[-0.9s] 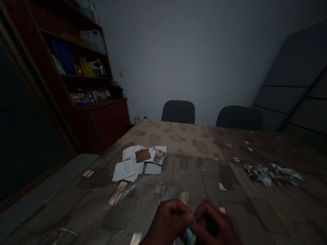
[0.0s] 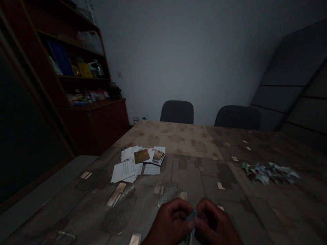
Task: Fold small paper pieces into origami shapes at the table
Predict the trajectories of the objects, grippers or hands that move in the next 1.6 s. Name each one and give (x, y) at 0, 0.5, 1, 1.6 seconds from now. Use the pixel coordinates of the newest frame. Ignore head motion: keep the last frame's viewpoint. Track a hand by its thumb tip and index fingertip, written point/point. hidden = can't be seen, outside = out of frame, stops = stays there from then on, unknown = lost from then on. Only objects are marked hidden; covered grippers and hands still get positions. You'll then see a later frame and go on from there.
left hand: (196, 224)/(191, 216) (196, 228)/(186, 211) (188, 203)/(193, 222) (201, 222)/(196, 230)
right hand: (192, 219)/(200, 223) (192, 219)/(196, 225) (200, 206)/(204, 218) (199, 210)/(201, 223)

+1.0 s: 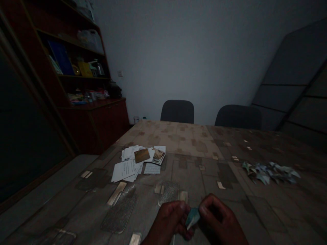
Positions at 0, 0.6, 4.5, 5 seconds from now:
left hand: (188, 203)/(193, 222) (201, 222)/(196, 229) (185, 197)/(186, 216) (191, 211)/(185, 215)

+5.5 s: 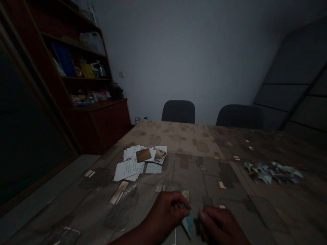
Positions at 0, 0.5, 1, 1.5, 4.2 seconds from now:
green origami paper: (188, 225) (185, 223) (186, 219) (187, 216) (187, 225)
left hand: (187, 213)/(190, 212) (184, 210)/(187, 209) outside/(186, 228) (189, 234)/(187, 232) (183, 232)/(188, 231)

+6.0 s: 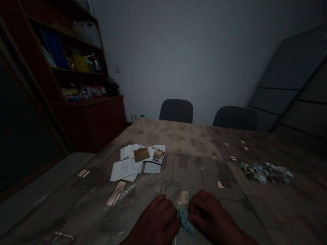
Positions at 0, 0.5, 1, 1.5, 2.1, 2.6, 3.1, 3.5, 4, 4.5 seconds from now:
green origami paper: (185, 220) (188, 223) (186, 222) (186, 224) (186, 228) (187, 224) (186, 223) (185, 221) (185, 221) (189, 207)
left hand: (178, 217)/(175, 228) (185, 227)/(182, 232) (183, 227)/(181, 231) (186, 228)/(182, 232) (184, 229)/(182, 236) (187, 234)/(188, 224) (185, 229)/(185, 229) (180, 230)/(182, 228) (182, 234)/(183, 232) (175, 209)/(180, 207)
right hand: (194, 217)/(193, 219) (190, 209)/(190, 215) (192, 218)/(189, 219) (187, 209)/(186, 211) (185, 216)/(184, 209) (184, 208)/(185, 209) (187, 208)/(185, 210) (184, 199)/(185, 207) (192, 224)/(186, 212) (192, 200)/(192, 204)

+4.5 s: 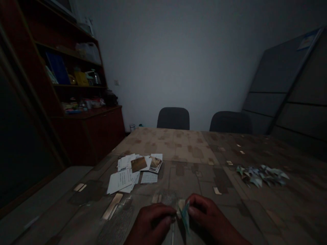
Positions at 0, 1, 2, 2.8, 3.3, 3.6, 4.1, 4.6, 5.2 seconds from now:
green origami paper: (185, 216) (179, 218) (177, 219) (175, 219) (175, 221) (176, 217) (177, 223) (174, 229) (173, 220)
left hand: (172, 219)/(178, 217) (178, 240)/(182, 221) (175, 232)/(182, 224) (173, 230)/(181, 226) (170, 231)/(176, 231) (176, 224)/(180, 228) (173, 229)/(177, 238) (173, 238)/(173, 237) (173, 221)/(170, 229)
right hand: (188, 208)/(189, 213) (184, 214)/(182, 215) (182, 228)/(176, 218) (181, 223)/(180, 227) (179, 223)/(177, 223) (182, 218)/(180, 222) (180, 221)/(181, 228) (179, 219)/(184, 230) (182, 215)/(183, 226)

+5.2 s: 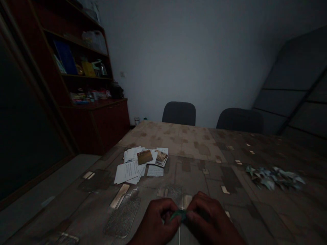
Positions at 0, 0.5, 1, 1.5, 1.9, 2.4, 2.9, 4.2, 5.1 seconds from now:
green origami paper: (179, 215) (182, 213) (182, 215) (182, 208) (181, 208) (183, 209) (179, 200) (184, 207) (183, 208)
left hand: (178, 215)/(175, 222) (180, 214)/(175, 217) (180, 216)/(177, 222) (179, 206)/(174, 211) (183, 212)/(175, 214) (182, 210)/(178, 218) (175, 198)/(172, 209) (180, 202)/(181, 204) (181, 204)/(178, 206)
right hand: (189, 211)/(190, 222) (190, 214)/(195, 225) (185, 216)/(192, 227) (186, 209)/(195, 221) (186, 214)/(193, 221) (192, 216)/(197, 222) (196, 202)/(201, 212) (189, 214)/(191, 219) (189, 207)/(191, 216)

